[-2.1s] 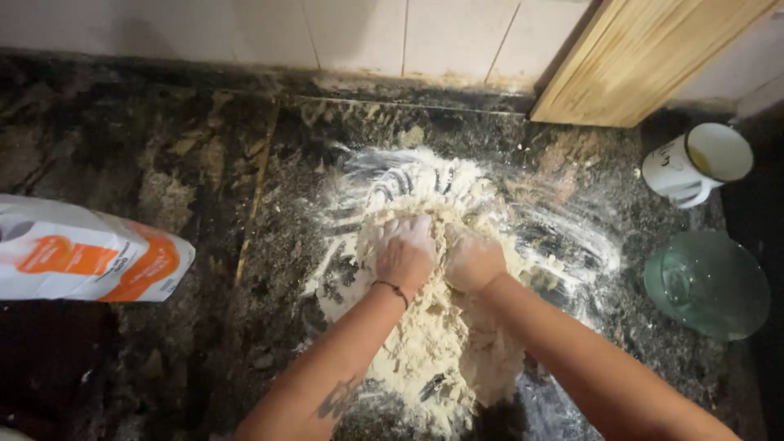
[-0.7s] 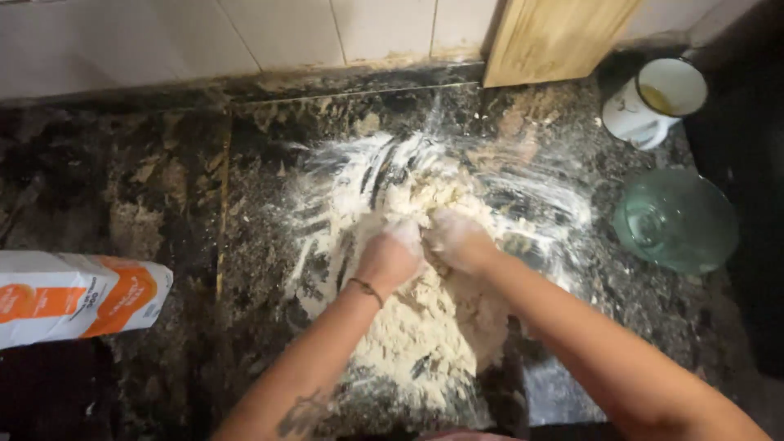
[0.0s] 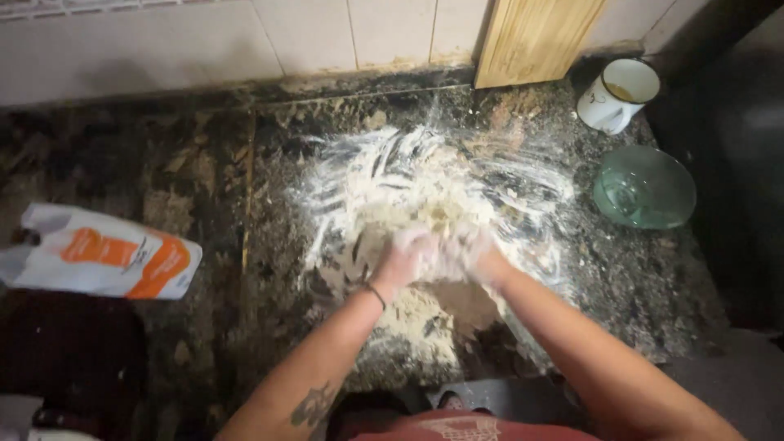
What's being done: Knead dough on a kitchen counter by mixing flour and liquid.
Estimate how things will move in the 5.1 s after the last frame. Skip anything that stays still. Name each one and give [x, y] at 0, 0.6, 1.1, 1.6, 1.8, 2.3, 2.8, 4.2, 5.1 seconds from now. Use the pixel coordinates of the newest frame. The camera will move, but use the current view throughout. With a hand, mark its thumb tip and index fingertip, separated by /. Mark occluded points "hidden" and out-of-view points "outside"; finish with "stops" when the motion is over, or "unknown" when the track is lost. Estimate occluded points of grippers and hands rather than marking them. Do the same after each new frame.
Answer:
shaggy flour dough: [435, 239] [444, 255] [447, 251] [438, 265] [443, 246] [447, 229] [452, 225] [437, 238] [437, 238]
wide green glass cup: [644, 187] [644, 187] [644, 187] [644, 187] [644, 187] [644, 187] [644, 187] [522, 182] [505, 162]
left hand: [435, 242]/[435, 250] [438, 257]/[438, 237] [440, 282]/[444, 258] [429, 279]/[395, 243] [430, 243]/[418, 213] [436, 259]/[448, 242] [451, 233]/[442, 231] [438, 266]/[438, 246] [433, 271]/[434, 255]
right hand: [440, 248]/[442, 247] [455, 267]/[450, 231] [476, 275]/[475, 256] [449, 279]/[459, 283] [443, 234]/[447, 242] [474, 216]/[465, 220] [464, 256]/[458, 244] [542, 216]/[539, 206] [532, 188]/[530, 194]

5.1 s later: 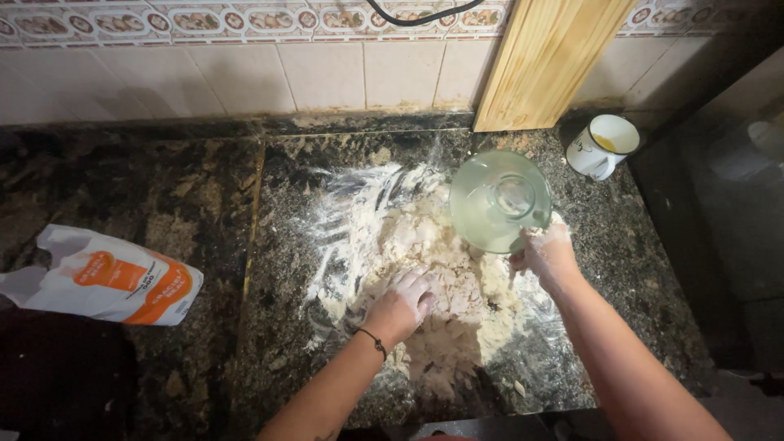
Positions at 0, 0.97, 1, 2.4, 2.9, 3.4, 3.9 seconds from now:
shaggy flour dough: [431, 272] [431, 272] [431, 272] [432, 262] [440, 264] [444, 277] [443, 246]
wide green glass cup: [500, 202] [609, 211] stops
left hand: [428, 303]/[429, 287] [371, 245]/[364, 219] [375, 238]/[369, 213] [435, 211]/[424, 220] [435, 258]/[430, 265] [408, 318]/[397, 262] [435, 269]/[409, 247]
right hand: [525, 228]/[523, 233] [607, 263]/[613, 261] [610, 265]/[614, 261] [438, 204]/[440, 205] [432, 279]/[434, 274] [493, 310]/[504, 245] [470, 247]/[506, 216]

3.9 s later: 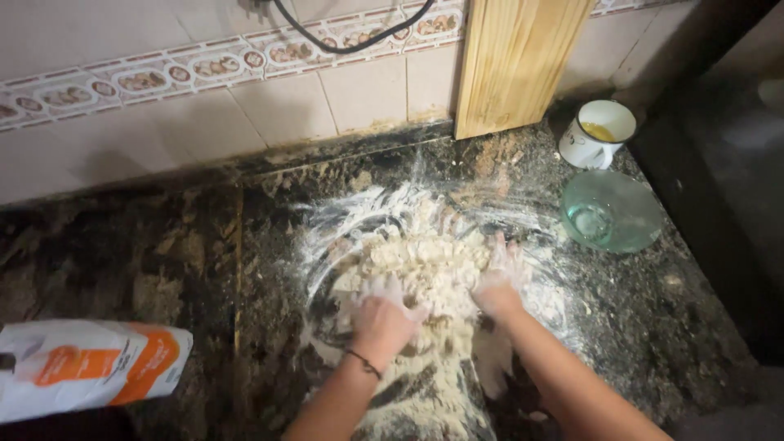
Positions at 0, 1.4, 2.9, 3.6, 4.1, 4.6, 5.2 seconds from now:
shaggy flour dough: [431, 279] [410, 297] [443, 275] [381, 349] [368, 294] [383, 291] [372, 336]
left hand: [426, 305]/[397, 283] [419, 322]/[430, 314] [466, 276]/[443, 249] [366, 360]/[366, 345] [353, 253]/[355, 242] [347, 247]/[345, 227] [308, 310]/[296, 292]
right hand: [463, 273]/[499, 232] [409, 313]/[420, 308] [437, 291]/[459, 236] [371, 379]/[368, 315] [384, 249]/[392, 211] [393, 257]/[374, 243] [399, 287]/[399, 278]

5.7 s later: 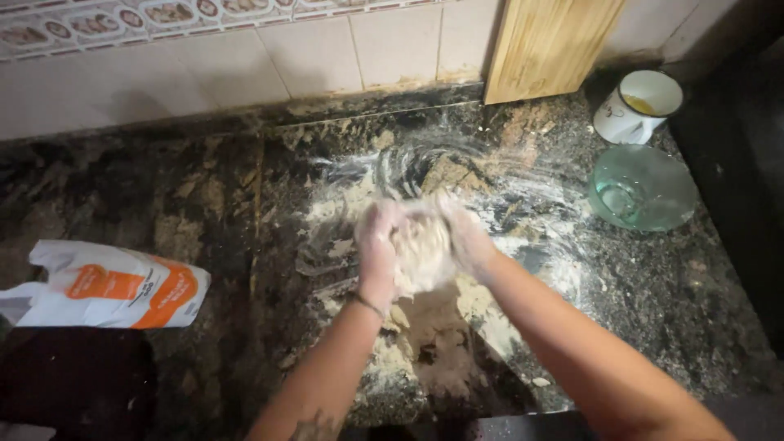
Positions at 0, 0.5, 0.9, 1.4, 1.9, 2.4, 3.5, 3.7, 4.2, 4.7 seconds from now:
shaggy flour dough: [420, 249] [426, 276] [406, 268] [406, 251] [393, 241] [445, 299] [452, 265] [447, 238] [424, 241] [424, 236]
left hand: [395, 208]/[403, 208] [426, 212]/[419, 203] [384, 237]/[391, 243] [373, 244]/[365, 222] [354, 216]/[359, 211] [454, 306]/[448, 283] [446, 262]/[431, 237] [434, 201]/[418, 188] [394, 350]/[377, 307] [386, 218]/[360, 217]
right hand: [420, 237]/[415, 225] [444, 232]/[451, 218] [388, 262]/[407, 245] [377, 274]/[366, 240] [402, 220]/[405, 216] [448, 334]/[446, 300] [507, 334]/[532, 265] [454, 396]/[474, 334] [445, 281]/[440, 264] [450, 199]/[460, 201]

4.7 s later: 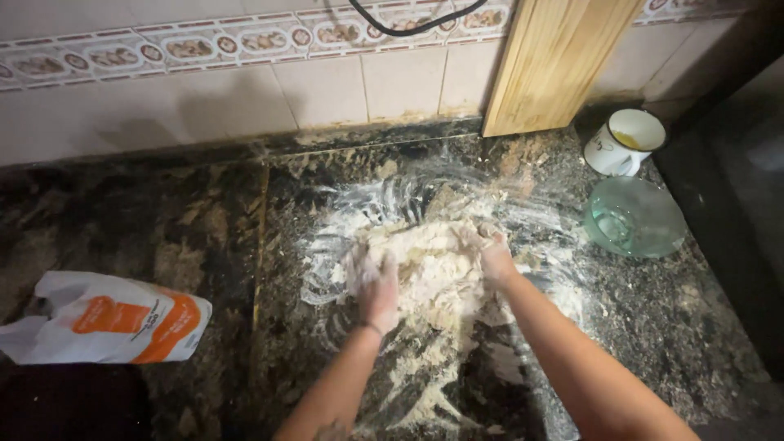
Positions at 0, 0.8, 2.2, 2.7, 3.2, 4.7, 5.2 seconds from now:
shaggy flour dough: [431, 269] [430, 289] [434, 280] [434, 280] [434, 280] [440, 279] [440, 283]
wide green glass cup: [635, 217] [635, 217] [635, 217] [570, 237] [498, 233] [643, 229] [643, 229]
left hand: [397, 254]/[368, 251] [447, 331]/[454, 331] [417, 321]/[423, 299] [424, 314]/[424, 306] [424, 317]/[426, 305] [408, 219]/[409, 224] [450, 281]/[442, 263]
right hand: [457, 233]/[465, 235] [428, 282]/[427, 273] [620, 240]/[609, 250] [557, 287]/[578, 294] [528, 265]/[525, 273] [506, 229]/[492, 228] [442, 311]/[446, 311]

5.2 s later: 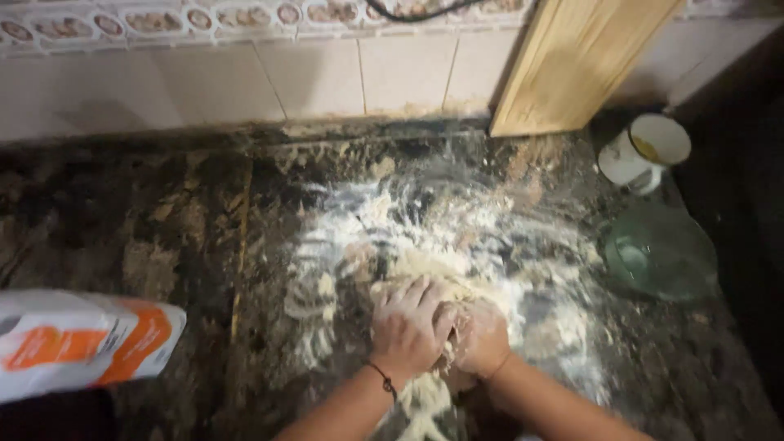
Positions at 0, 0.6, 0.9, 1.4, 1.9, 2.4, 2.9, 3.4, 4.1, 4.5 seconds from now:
shaggy flour dough: [441, 306] [441, 295] [440, 355] [424, 288] [429, 322] [439, 305] [443, 284] [445, 357] [425, 294] [430, 294]
left hand: [453, 308]/[444, 285] [425, 289]/[416, 312] [472, 368]/[461, 329] [410, 203]/[402, 199] [468, 344]/[473, 329] [443, 275]/[426, 245] [426, 259]/[426, 273] [440, 369]/[430, 328] [383, 271]/[377, 257] [495, 332]/[486, 349]
right hand: [441, 333]/[445, 332] [427, 288]/[434, 278] [423, 403]/[406, 324] [414, 227]/[415, 175] [483, 304]/[482, 258] [423, 290]/[422, 252] [424, 253]/[417, 239] [416, 384]/[405, 343] [465, 266]/[477, 239] [461, 260]/[440, 248]

